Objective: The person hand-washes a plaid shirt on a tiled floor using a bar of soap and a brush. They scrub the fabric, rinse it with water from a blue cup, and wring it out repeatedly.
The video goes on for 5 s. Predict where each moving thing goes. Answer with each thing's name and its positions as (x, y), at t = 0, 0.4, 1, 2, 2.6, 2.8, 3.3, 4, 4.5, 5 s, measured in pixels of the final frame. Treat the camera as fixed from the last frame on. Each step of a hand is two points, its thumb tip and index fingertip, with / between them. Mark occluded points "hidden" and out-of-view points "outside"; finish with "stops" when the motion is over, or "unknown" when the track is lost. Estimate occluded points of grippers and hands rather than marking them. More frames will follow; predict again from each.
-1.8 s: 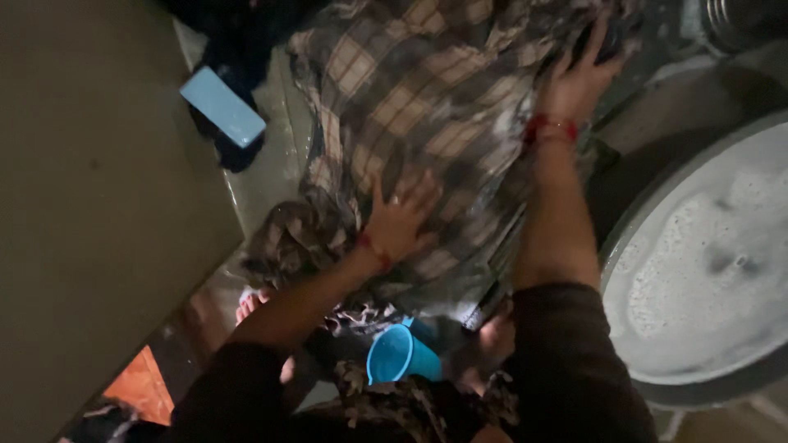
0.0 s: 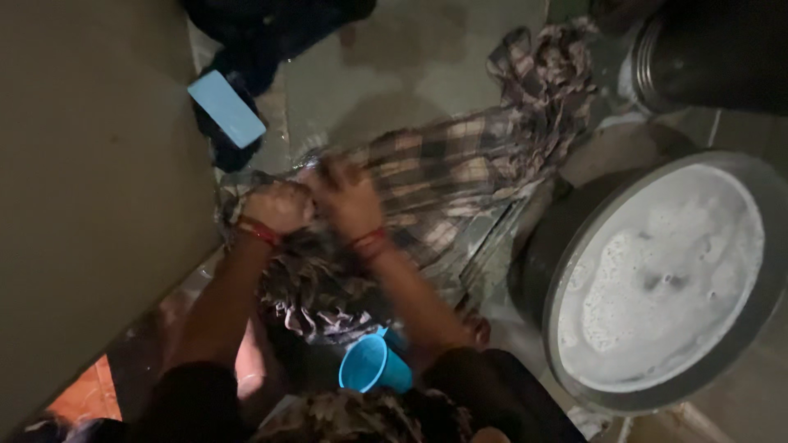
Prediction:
brown plaid shirt: (412, 191) (392, 200) (412, 192) (424, 195) (421, 165) (413, 177) (413, 177) (398, 168) (404, 160) (390, 168)
dark scrub brush: (335, 172) (433, 137) (510, 181) (512, 179) (510, 171) (515, 160) (529, 145) (430, 157) (396, 143) (445, 137)
left hand: (303, 197)/(295, 200) (308, 195)/(301, 195) (344, 197)/(332, 174) (476, 159)/(499, 139) (433, 158)/(429, 120) (418, 158)/(424, 116) (384, 220)/(398, 198) (329, 221)/(323, 213) stops
right hand: (346, 175)/(340, 156) (416, 145)/(427, 121) (489, 185)/(515, 164) (496, 180)/(529, 166) (495, 171)/(524, 158) (500, 162)/(529, 146) (516, 147)/(544, 131) (420, 163)/(435, 141) (399, 143)/(408, 125) (430, 142)/(444, 132)

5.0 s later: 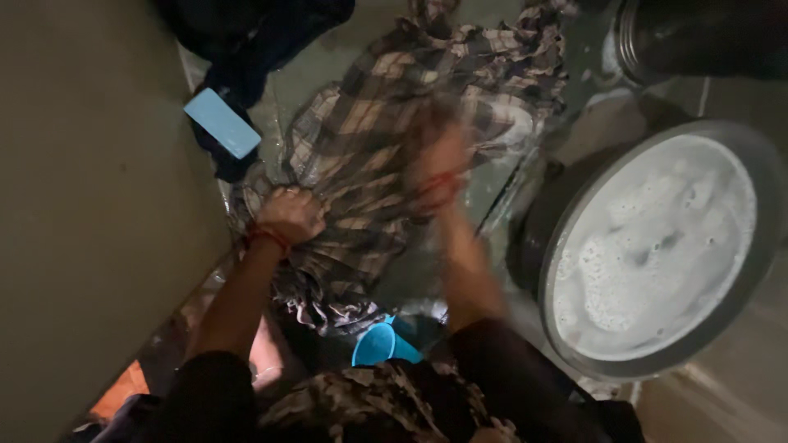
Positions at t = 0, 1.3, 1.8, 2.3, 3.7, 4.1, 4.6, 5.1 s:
brown plaid shirt: (382, 160) (375, 184) (390, 188) (405, 193) (402, 205) (403, 208) (407, 213) (423, 196)
dark scrub brush: (433, 126) (406, 311) (472, 182) (505, 109) (515, 133) (518, 131) (546, 135) (545, 133)
left hand: (322, 219)/(317, 206) (375, 247)/(371, 211) (345, 287)/(339, 277) (356, 296)/(349, 284) (387, 146)/(384, 143) (389, 174)/(386, 171) (387, 170)/(383, 174) (419, 111)/(421, 85)
right hand: (419, 131)/(432, 120) (422, 250)/(428, 224) (480, 156)/(477, 137) (480, 117)/(499, 87) (486, 137)/(507, 104) stops

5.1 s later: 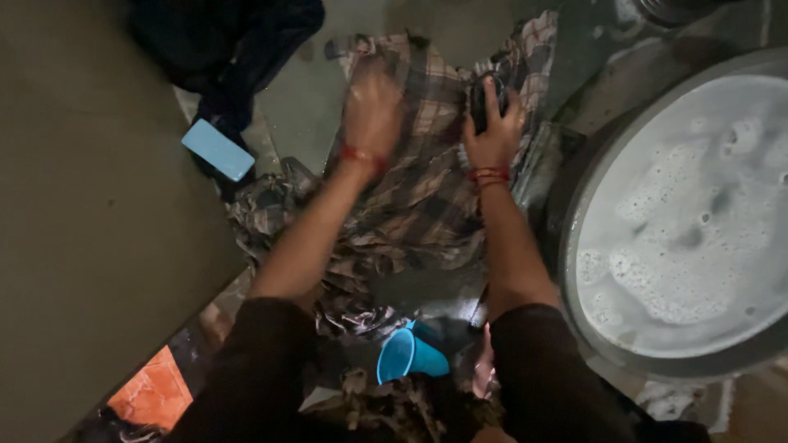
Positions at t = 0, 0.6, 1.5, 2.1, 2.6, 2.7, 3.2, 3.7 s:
brown plaid shirt: (406, 185) (388, 179) (352, 171) (337, 191) (334, 203) (332, 207) (321, 213) (345, 183)
dark scrub brush: (488, 102) (465, 101) (305, 183) (316, 153) (404, 290) (388, 332) (385, 325) (385, 325)
left hand: (390, 97)/(388, 70) (429, 223)/(425, 173) (348, 227)/(351, 210) (319, 249)/(321, 225) (325, 246)/(318, 225) (320, 256)/(316, 229) (299, 285)/(314, 232) (387, 199)/(395, 162)
right hand: (470, 115)/(487, 77) (468, 109)/(489, 74) (363, 180)/(350, 157) (361, 158)/(350, 133) (436, 236)/(443, 205) (423, 275)/(423, 245) (357, 186)/(368, 141) (383, 202)/(396, 174)

